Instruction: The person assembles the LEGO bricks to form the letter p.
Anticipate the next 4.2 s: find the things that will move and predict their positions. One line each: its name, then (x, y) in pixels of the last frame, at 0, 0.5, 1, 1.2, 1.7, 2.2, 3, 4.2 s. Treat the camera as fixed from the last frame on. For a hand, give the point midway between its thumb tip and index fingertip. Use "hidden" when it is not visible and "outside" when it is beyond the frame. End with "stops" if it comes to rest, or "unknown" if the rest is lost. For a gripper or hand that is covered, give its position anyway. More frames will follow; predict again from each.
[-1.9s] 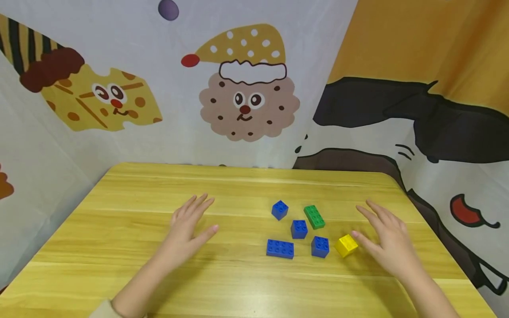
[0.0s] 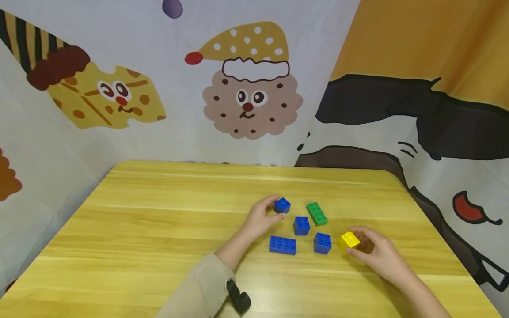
blue square LEGO brick: (282, 207) (282, 205) (283, 207) (281, 206) (271, 208) (265, 213) (254, 233) (250, 251)
yellow square LEGO brick: (349, 242) (349, 241) (350, 242) (348, 242) (351, 237) (350, 234) (327, 234) (282, 237)
left hand: (284, 206) (286, 205) (286, 205) (283, 205) (274, 207) (267, 213) (256, 234) (251, 254)
right hand: (349, 241) (350, 242) (351, 242) (353, 242) (356, 238) (355, 236) (332, 237) (284, 240)

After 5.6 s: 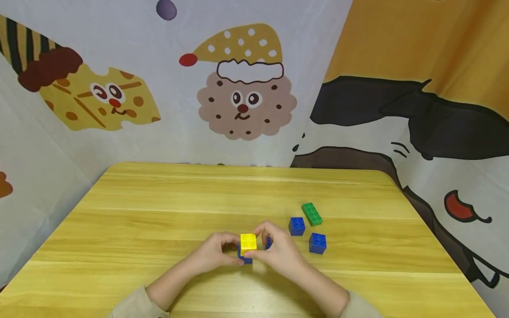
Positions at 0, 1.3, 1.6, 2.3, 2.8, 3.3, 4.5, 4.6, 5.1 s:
long blue LEGO brick: (269, 243) (269, 243) (269, 243) (269, 243) (269, 243) (269, 243) (280, 247) stops
right hand: (249, 247) (248, 251) (248, 251) (247, 249) (252, 248) (270, 244) (274, 248) (274, 248) (272, 245)

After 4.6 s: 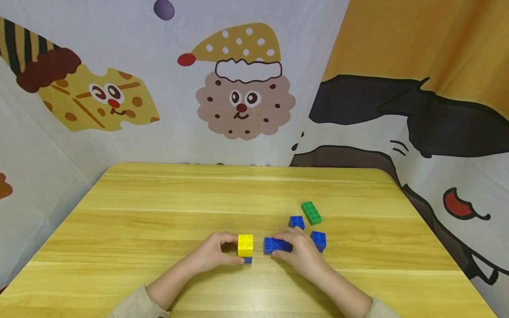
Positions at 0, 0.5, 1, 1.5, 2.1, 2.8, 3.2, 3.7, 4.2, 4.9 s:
long blue LEGO brick: (278, 246) (277, 243) (273, 239) (266, 235) (259, 236) (254, 240) stops
right hand: (273, 247) (272, 244) (268, 240) (260, 236) (253, 237) (248, 240) (248, 241) (247, 242) (247, 241) (260, 241)

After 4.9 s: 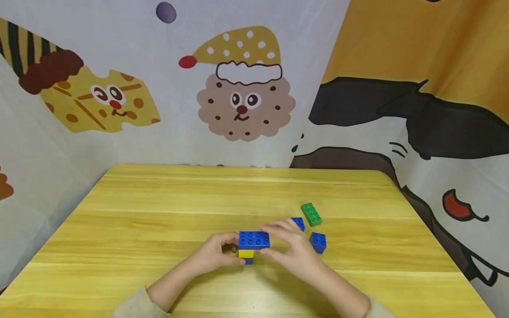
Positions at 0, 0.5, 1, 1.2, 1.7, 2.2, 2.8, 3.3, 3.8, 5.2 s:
blue square LEGO brick: (318, 243) (318, 243) (318, 243) (318, 243) (317, 242) (317, 242) (318, 242) (317, 241) (314, 239) (271, 230)
right hand: (260, 242) (282, 242) (303, 242) (311, 241) (317, 240) (317, 241) (318, 241) (317, 239) (314, 238) (272, 230)

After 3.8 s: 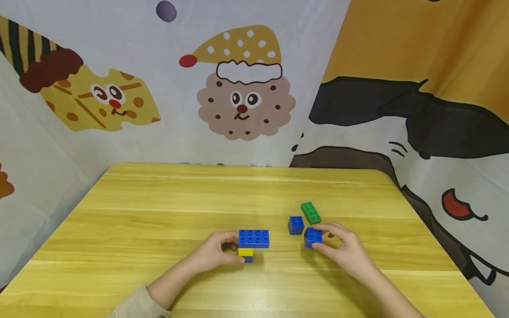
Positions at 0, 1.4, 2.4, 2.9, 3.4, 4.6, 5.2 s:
blue square LEGO brick: (313, 238) (271, 228) (250, 230) (247, 230) stops
right hand: (313, 237) (272, 228) (248, 230) (245, 231) (244, 231) (244, 231) (262, 232)

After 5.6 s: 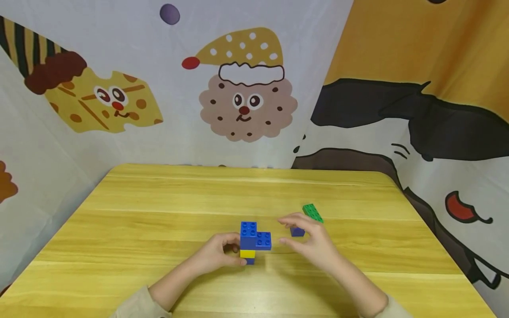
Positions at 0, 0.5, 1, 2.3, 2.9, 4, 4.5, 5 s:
blue square LEGO brick: (297, 231) (297, 231) (298, 227) (299, 228) (297, 226) (288, 228) (281, 233) (273, 234)
left hand: (248, 257) (248, 255) (248, 247) stops
right hand: (280, 232) (294, 226) (299, 225) (300, 227) (297, 224) (289, 227) (282, 230) (275, 230)

